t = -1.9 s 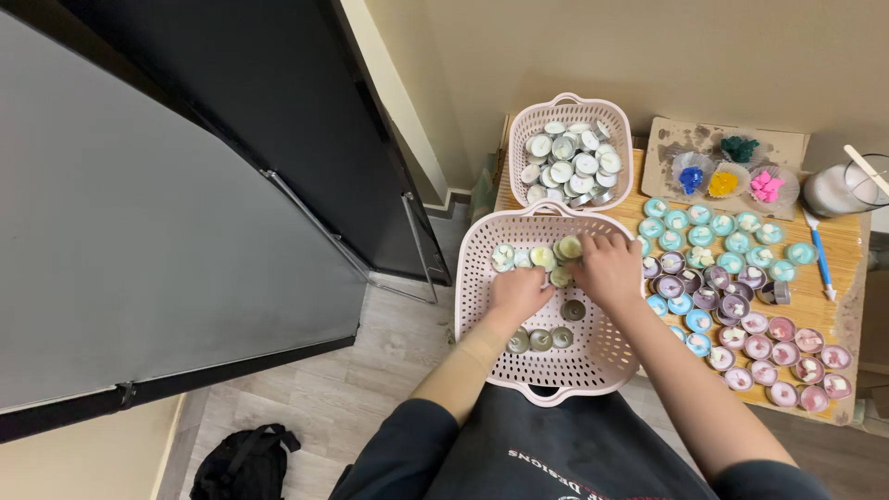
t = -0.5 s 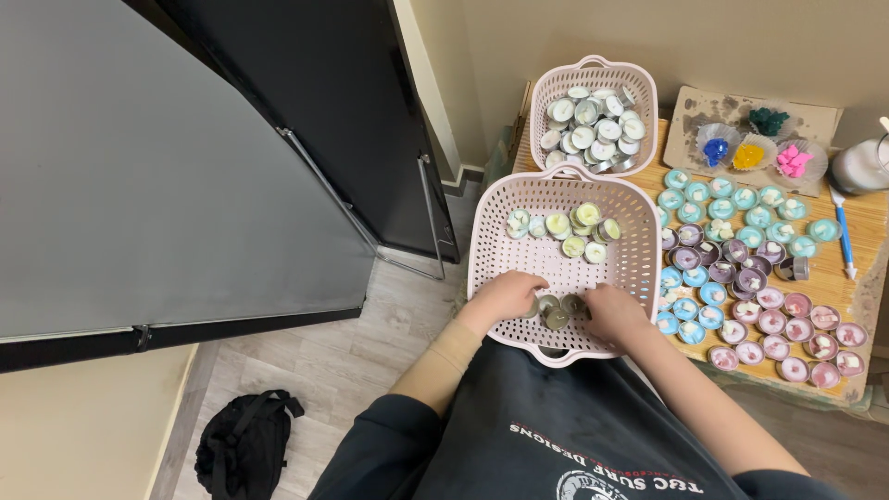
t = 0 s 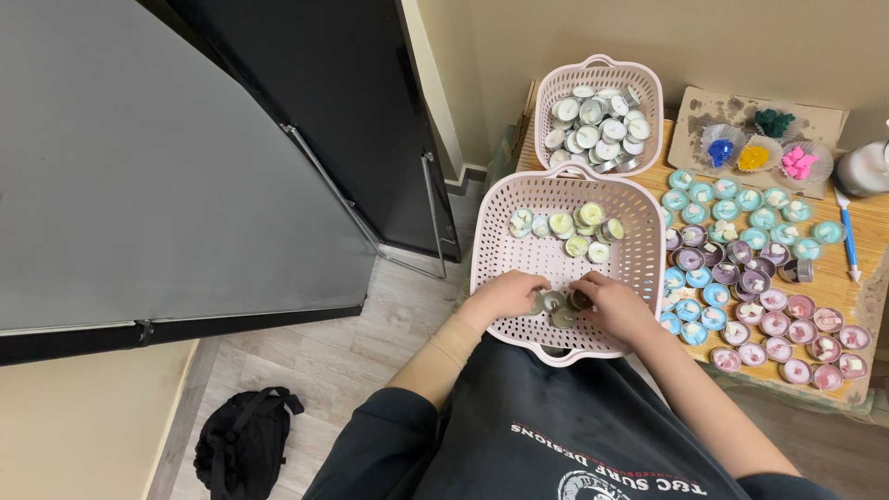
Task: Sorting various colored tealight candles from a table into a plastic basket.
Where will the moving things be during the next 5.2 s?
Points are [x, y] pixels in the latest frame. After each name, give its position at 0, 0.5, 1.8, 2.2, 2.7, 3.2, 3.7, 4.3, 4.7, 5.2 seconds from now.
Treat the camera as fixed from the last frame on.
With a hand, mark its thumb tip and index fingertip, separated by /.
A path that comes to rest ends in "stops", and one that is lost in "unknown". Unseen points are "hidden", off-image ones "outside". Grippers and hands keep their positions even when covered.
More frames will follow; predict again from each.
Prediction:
olive-brown tealight candle: [579, 299] [591, 288] [606, 273] [606, 271] [596, 279] [584, 284] [574, 288] [582, 275] [561, 281] [536, 288]
olive-brown tealight candle: hidden hidden [576, 292] [571, 286] [570, 289] [560, 300] [564, 312] stops
olive-brown tealight candle: [536, 303] [554, 297] hidden [537, 308] stops
left hand: [533, 296]/[549, 289] [551, 299]/[565, 285] [574, 322]/[561, 307] [560, 288]/[551, 282] [522, 270]/[524, 272] [526, 275]/[539, 274] [519, 277]/[537, 271] [516, 271]/[534, 258] [505, 249]/[524, 229] [488, 260]/[506, 238]
right hand: [582, 317]/[572, 287] [591, 306]/[584, 276] [597, 291]/[601, 262] [599, 288]/[602, 259] [589, 295]/[591, 266] [565, 317]/[554, 287] [597, 304]/[571, 276] [578, 291]/[581, 261] [521, 314]/[516, 287] [558, 289]/[534, 275]

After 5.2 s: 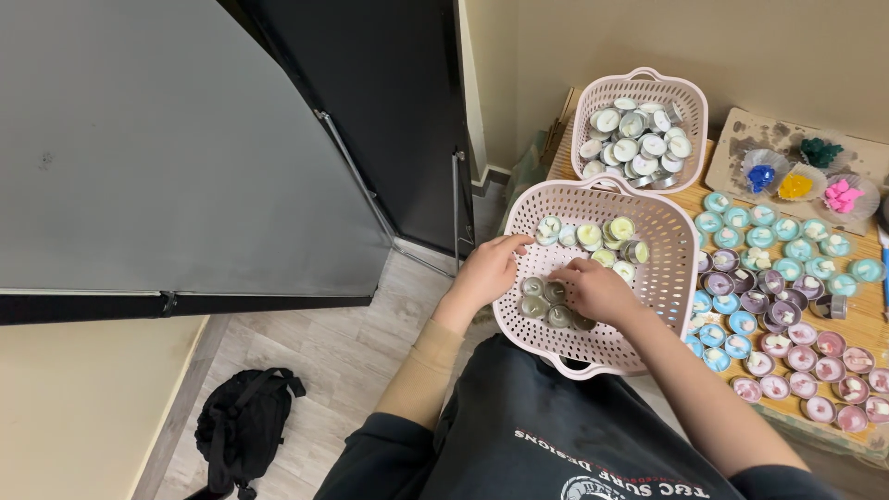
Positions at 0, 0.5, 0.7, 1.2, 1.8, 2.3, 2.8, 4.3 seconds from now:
olive-brown tealight candle: [554, 292] [563, 293] [561, 294] [532, 285] [526, 287] [526, 287] [526, 287] hidden
olive-brown tealight candle: [582, 321] [582, 321] [582, 321] [582, 321] [582, 321] [575, 321] [551, 309] [527, 282]
left hand: [509, 258]/[530, 238] [494, 263]/[513, 245] [490, 264]/[508, 245] [488, 267]/[501, 248] [487, 266]/[501, 248] [491, 267]/[504, 248] [495, 264]/[507, 246] [508, 265]/[511, 246]
right hand: [575, 295]/[552, 278] [577, 303]/[560, 282] [576, 304]/[555, 285] [548, 297]/[525, 276] [557, 294]/[543, 269] [577, 339]/[574, 303] [552, 328]/[551, 294] [542, 295]/[523, 272]

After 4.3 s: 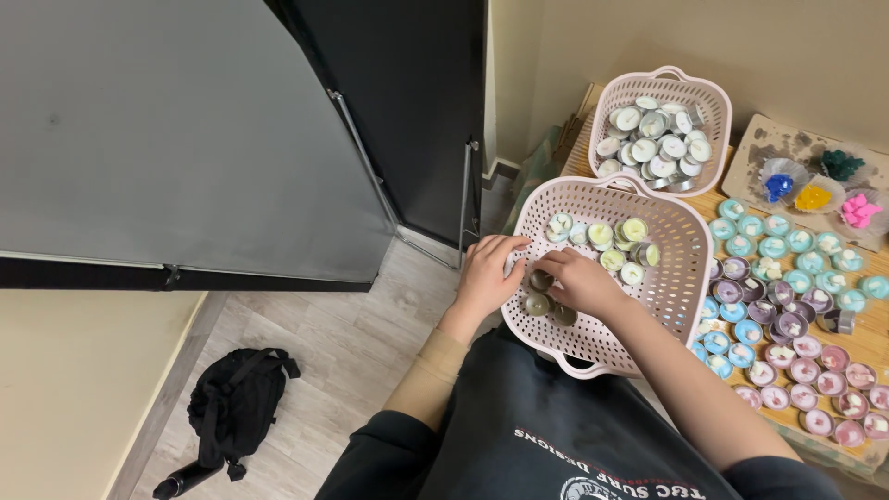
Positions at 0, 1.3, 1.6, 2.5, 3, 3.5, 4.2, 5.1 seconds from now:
left hand: [522, 261]/[526, 242] [522, 260]/[526, 241] [522, 261]/[528, 242] [539, 256]/[547, 239] [544, 255]/[552, 238] [543, 255]/[552, 239] [559, 264]/[569, 245] [533, 265]/[516, 230]
right hand: [553, 293]/[535, 269] [554, 296]/[532, 267] [566, 288]/[542, 261] [615, 296]/[615, 293] [615, 294]/[615, 281] [595, 295]/[589, 286] [724, 326]/[726, 312] [710, 289]/[721, 253]

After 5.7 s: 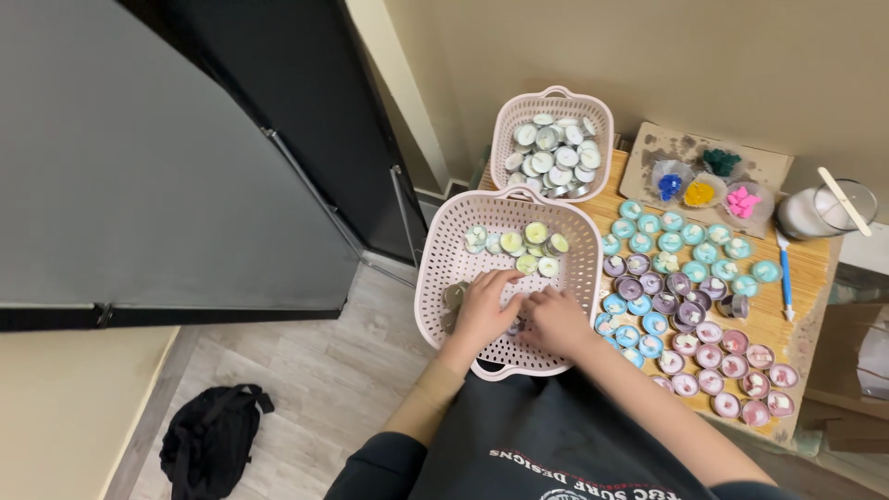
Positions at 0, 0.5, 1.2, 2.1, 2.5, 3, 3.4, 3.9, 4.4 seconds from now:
purple tealight candle: hidden hidden [535, 265] [529, 320] stops
purple tealight candle: hidden hidden [670, 301] [627, 287] [526, 327] stops
purple tealight candle: hidden hidden hidden hidden hidden hidden hidden [668, 282] [649, 266]
left hand: [517, 295]/[519, 275] [615, 284]/[627, 279] [540, 282]/[537, 251] [513, 325]/[530, 311] [489, 291]/[493, 272] [487, 293]/[490, 272] [482, 291]/[485, 270] [498, 295]/[501, 278] [497, 292]/[500, 273]
right hand: [521, 340]/[525, 306] [742, 376]/[745, 369] [651, 309]/[683, 298] [621, 298]/[644, 274] [529, 337]/[525, 313] [539, 342]/[527, 315] [615, 283]/[618, 264] [650, 282]/[683, 286] [641, 276]/[664, 260]

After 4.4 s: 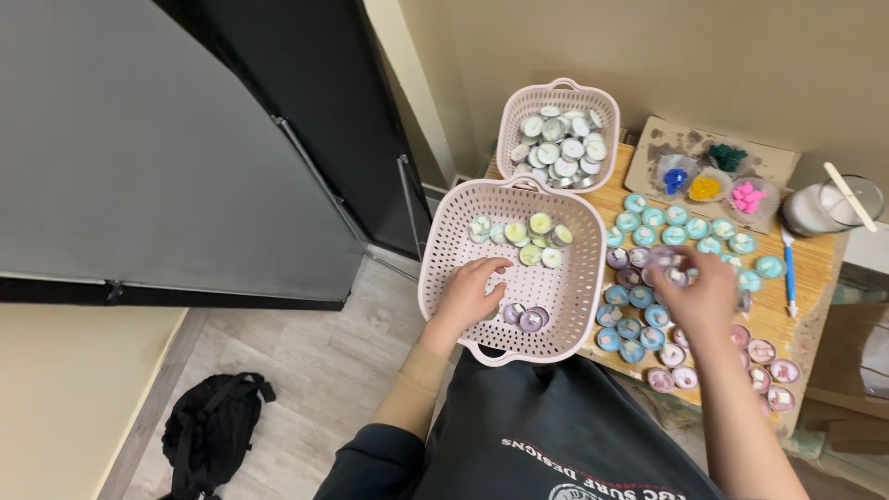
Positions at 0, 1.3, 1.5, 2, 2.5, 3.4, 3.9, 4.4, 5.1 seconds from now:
purple tealight candle: [660, 261] [525, 300] [525, 300] [525, 300] hidden hidden hidden hidden hidden
purple tealight candle: hidden [620, 256] [620, 261] [557, 281] [555, 309] stops
purple tealight candle: hidden hidden hidden hidden hidden hidden hidden [605, 230] [542, 293]
left hand: [504, 283]/[509, 265] [528, 298]/[535, 279] [525, 299]/[532, 279] [526, 295]/[531, 275] [562, 270]/[565, 249] [620, 264]/[621, 239] [619, 264]/[622, 237] [614, 250]/[607, 221] [548, 312]/[537, 285]
right hand: [650, 273]/[674, 257] [612, 272]/[629, 251] [611, 276]/[628, 258] [563, 305]/[561, 275] [567, 317]/[565, 288] [726, 381]/[735, 370] [729, 360]/[737, 354] [702, 335]/[706, 328] [669, 314]/[674, 306]

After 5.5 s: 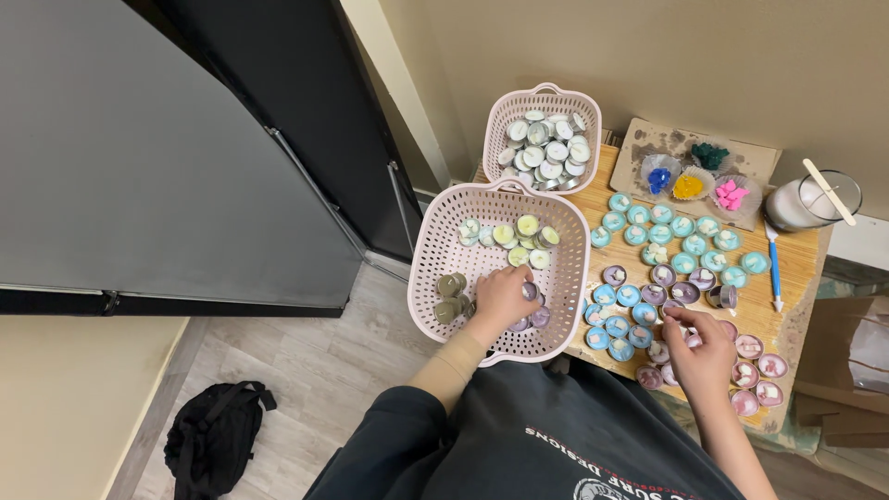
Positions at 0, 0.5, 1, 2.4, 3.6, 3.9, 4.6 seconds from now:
purple tealight candle: [529, 290] [514, 304] [508, 303] hidden hidden hidden hidden
purple tealight candle: [725, 296] [725, 296] [725, 296] [533, 299] [534, 311] [540, 309] hidden
purple tealight candle: hidden hidden hidden hidden [729, 307] [720, 303] [702, 304]
left hand: [534, 306]/[528, 282] [504, 316]/[509, 297] [497, 323]/[501, 300] [500, 294]/[497, 278] [514, 303]/[512, 286] [518, 303]/[516, 287] [540, 299]/[539, 281]
right hand: [668, 321]/[671, 313] [679, 320]/[682, 317] [721, 314]/[739, 306] [542, 313]/[536, 285] [545, 310]/[547, 281] [721, 296]/[730, 286] [720, 307]/[723, 303]

